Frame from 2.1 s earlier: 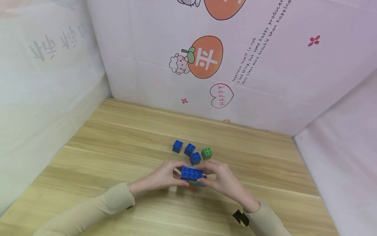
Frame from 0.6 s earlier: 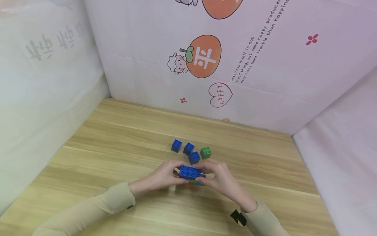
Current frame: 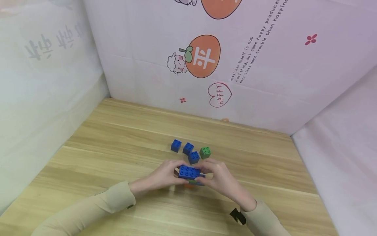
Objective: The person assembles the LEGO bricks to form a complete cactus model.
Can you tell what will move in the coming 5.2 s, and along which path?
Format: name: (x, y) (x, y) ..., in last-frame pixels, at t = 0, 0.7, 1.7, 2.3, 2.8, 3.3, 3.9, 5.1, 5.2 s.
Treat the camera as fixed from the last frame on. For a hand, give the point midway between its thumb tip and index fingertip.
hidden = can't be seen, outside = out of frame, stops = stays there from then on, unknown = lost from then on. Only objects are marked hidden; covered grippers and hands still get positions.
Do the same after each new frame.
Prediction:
left hand: (193, 177) (193, 177) (193, 177) (192, 177) (192, 176) (192, 176) (193, 176) (178, 151) (178, 148)

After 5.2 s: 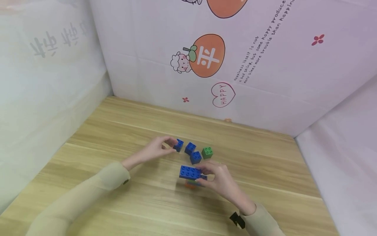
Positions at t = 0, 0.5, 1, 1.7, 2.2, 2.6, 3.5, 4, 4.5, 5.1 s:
small blue 2x2 brick: (179, 146) (179, 145) (179, 145) (179, 145) (178, 145) (179, 146) (180, 153) (179, 156) (180, 157) (180, 163)
left hand: (180, 147) (182, 141) (182, 143) (181, 143) (181, 144) (182, 144) (182, 152) (182, 155) (183, 156) (184, 164)

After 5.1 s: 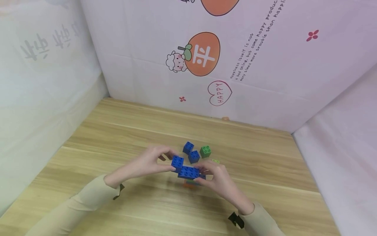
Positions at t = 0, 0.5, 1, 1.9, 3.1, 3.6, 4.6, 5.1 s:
left hand: (181, 164) (182, 166) (183, 168) (183, 168) (184, 168) (183, 168) (186, 171) (187, 171)

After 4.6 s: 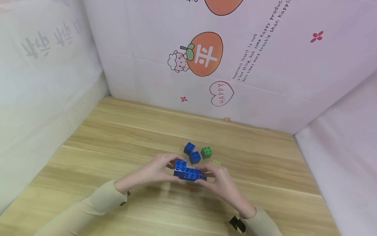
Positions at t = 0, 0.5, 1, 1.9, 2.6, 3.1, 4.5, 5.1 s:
lime green 2x2 brick: (217, 163) (217, 163) (217, 164) (216, 164) (216, 164) (216, 165) (213, 171) (211, 175)
right hand: (199, 175) (199, 176) (211, 168) (222, 165) (220, 165) (220, 166) (218, 173) (216, 176)

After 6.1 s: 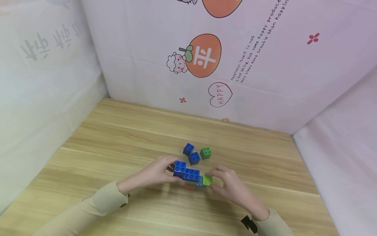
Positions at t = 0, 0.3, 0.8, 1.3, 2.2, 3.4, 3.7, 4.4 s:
right hand: (211, 181) (211, 182) (211, 182) (211, 182) (211, 182) (215, 166) (216, 160) (215, 154)

